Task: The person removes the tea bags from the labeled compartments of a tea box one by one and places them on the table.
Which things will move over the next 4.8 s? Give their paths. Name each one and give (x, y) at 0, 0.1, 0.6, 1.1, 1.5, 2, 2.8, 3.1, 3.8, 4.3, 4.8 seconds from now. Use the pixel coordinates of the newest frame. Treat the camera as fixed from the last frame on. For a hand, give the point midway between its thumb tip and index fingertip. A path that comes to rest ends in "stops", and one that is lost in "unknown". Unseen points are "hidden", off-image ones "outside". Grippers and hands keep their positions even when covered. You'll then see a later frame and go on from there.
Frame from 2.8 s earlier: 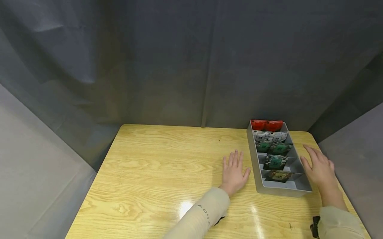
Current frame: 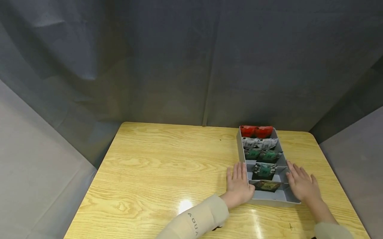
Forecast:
gray compartment tea box: (264, 165) (264, 166) (258, 171) (252, 176) (249, 180) (247, 183) (245, 188) stops
left hand: (252, 171) (252, 171) (243, 177) (237, 182) (234, 187) (231, 191) (229, 197) (229, 198) (233, 196) (255, 203) (260, 208)
right hand: (290, 165) (290, 165) (284, 171) (278, 175) (275, 180) unknown

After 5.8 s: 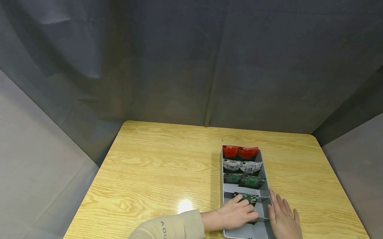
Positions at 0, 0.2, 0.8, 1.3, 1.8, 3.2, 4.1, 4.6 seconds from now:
yellow-label tea bag: (253, 221) (253, 221) (253, 219) (243, 187) (211, 159) (208, 167) stops
left hand: (259, 215) (259, 216) (256, 210) (245, 182) (219, 154) (211, 159) (215, 160) (215, 158)

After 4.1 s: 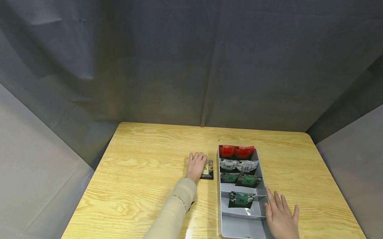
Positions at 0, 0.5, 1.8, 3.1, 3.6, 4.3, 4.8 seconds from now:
teal-label tea bag: (241, 200) (241, 200) (241, 200) (246, 199) (246, 190) (220, 168) (199, 161)
left hand: (212, 159) (212, 158) (250, 187) (251, 191) (248, 180) (225, 160) (205, 153)

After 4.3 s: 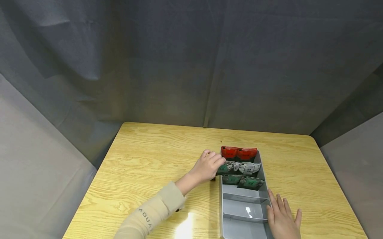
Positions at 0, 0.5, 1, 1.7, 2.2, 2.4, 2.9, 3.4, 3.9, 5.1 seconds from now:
teal-label tea bag: (222, 169) (202, 161) (187, 167) stops
left hand: (228, 161) (207, 154) (196, 158) (195, 159) (194, 160) (194, 160) (196, 158) (213, 149) (239, 167) (240, 173)

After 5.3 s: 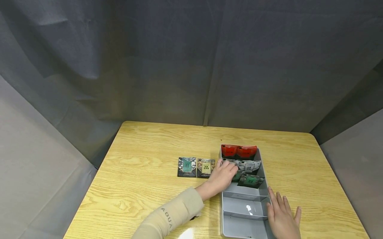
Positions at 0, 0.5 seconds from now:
green-label tea bag: (236, 176) (236, 165)
left hand: (238, 170) (236, 158)

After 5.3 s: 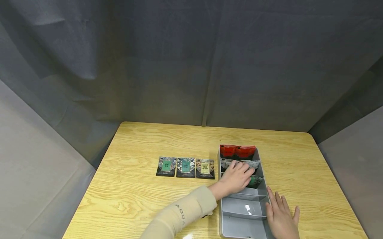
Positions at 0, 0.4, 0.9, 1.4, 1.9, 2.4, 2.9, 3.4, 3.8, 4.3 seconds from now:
green-label tea bag: (253, 181) (255, 183) (254, 182) (254, 181) (252, 176) (238, 164) (205, 154) (172, 153) (155, 157) (148, 164)
left hand: (256, 172) (259, 175) (256, 174) (255, 173) (253, 168) (236, 156) (206, 147) (175, 146) (159, 149) (154, 154)

